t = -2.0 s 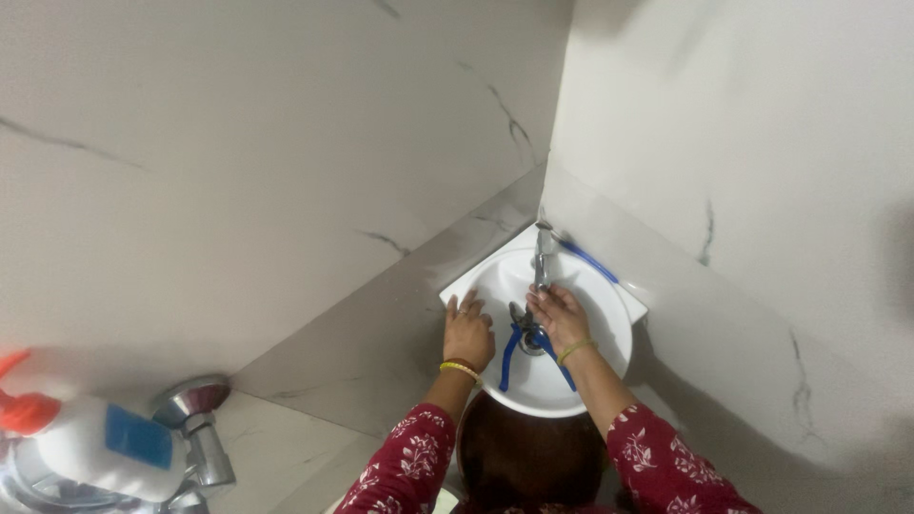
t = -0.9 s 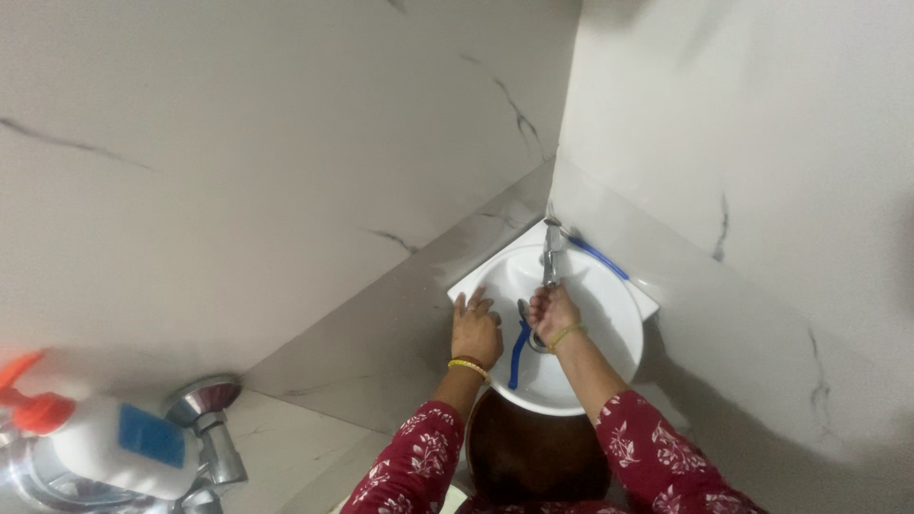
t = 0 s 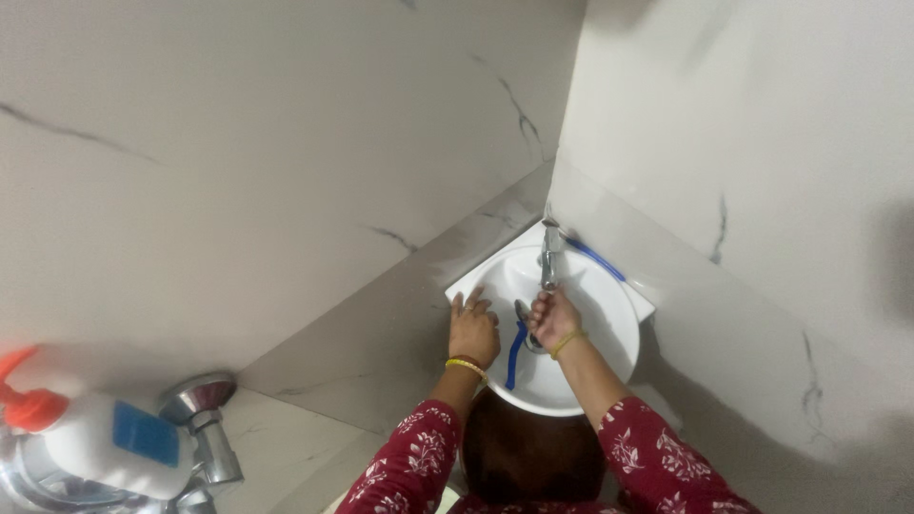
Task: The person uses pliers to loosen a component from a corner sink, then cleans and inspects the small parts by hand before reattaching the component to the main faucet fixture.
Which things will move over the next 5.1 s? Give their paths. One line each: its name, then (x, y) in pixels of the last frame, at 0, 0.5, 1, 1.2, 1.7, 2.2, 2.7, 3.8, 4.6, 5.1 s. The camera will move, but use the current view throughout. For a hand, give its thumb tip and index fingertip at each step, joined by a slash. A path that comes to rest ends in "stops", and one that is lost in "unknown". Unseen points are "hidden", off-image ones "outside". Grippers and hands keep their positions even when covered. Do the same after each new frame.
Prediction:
blue-handled pliers: (523, 327) (523, 327) (523, 327) (523, 327) (523, 327) (523, 327) (523, 327) (527, 330) (353, 356) (21, 404)
small chrome faucet aerator: (548, 287) (543, 288) (536, 285) (540, 284) (539, 281) (541, 274) (542, 278) (378, 329) stops
left hand: (496, 332)/(495, 326) (496, 331)/(497, 326) (496, 332)/(495, 325) (495, 328)/(497, 325) (494, 327)/(496, 324) (496, 325)/(496, 325) (492, 327)/(493, 327) (491, 318)/(488, 320) (317, 441)/(318, 410) outside
right hand: (558, 283)/(540, 290) (565, 284)/(544, 291) (557, 289)/(541, 292) (559, 282)/(542, 289) (557, 277)/(545, 291) (548, 278)/(539, 292) (543, 280)/(548, 294) (539, 345)/(545, 348) (379, 385)/(376, 377) outside

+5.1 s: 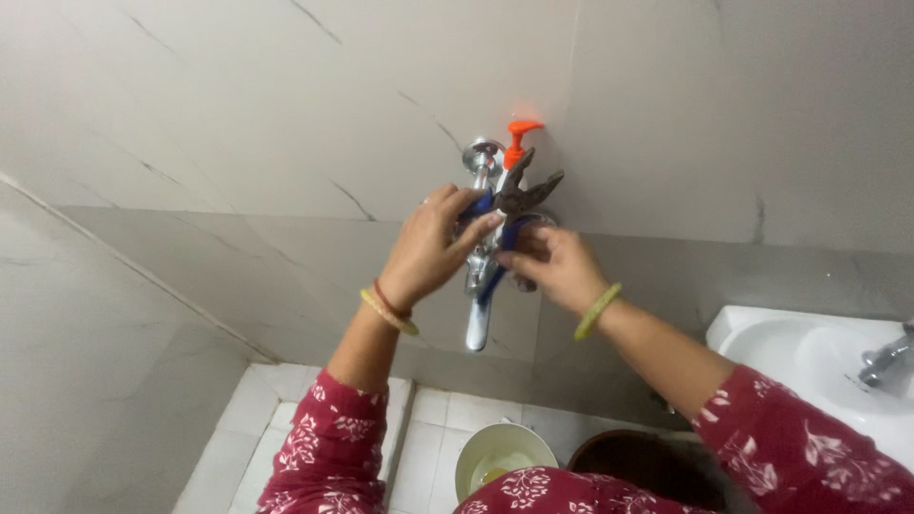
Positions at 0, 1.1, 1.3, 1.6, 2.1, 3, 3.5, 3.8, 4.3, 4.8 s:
blue-handled pliers: (510, 207) (473, 252) (478, 256) (478, 259) (478, 264) (486, 283) stops
left hand: (488, 210)/(483, 196) (449, 240)/(471, 204) (454, 253)/(477, 206) (458, 259)/(479, 211) (449, 274)/(487, 221) (756, 429)/(765, 420) (807, 449)/(839, 413) (792, 429)/(846, 409) (782, 417)/(840, 399) (782, 415)/(842, 398)
right hand: (506, 256)/(503, 240) (510, 250)/(511, 246) (498, 269)/(505, 247) (505, 273)/(509, 253) (512, 270)/(512, 253) (893, 487)/(905, 480) outside outside outside outside

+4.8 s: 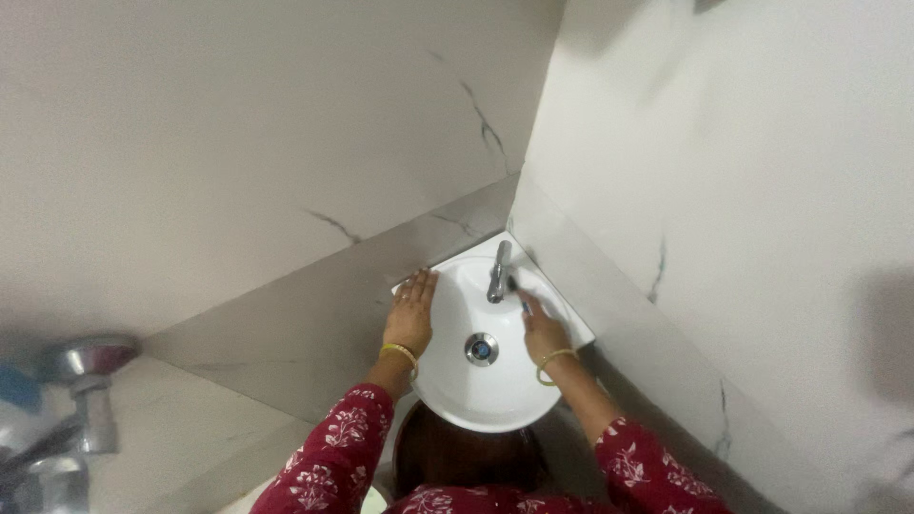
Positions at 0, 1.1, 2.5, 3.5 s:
blue toothbrush: (521, 300) (538, 288) (517, 304) (503, 326)
right hand: (528, 308)/(526, 283) (550, 318)/(542, 292) (523, 311)/(510, 296) (515, 325)/(504, 315)

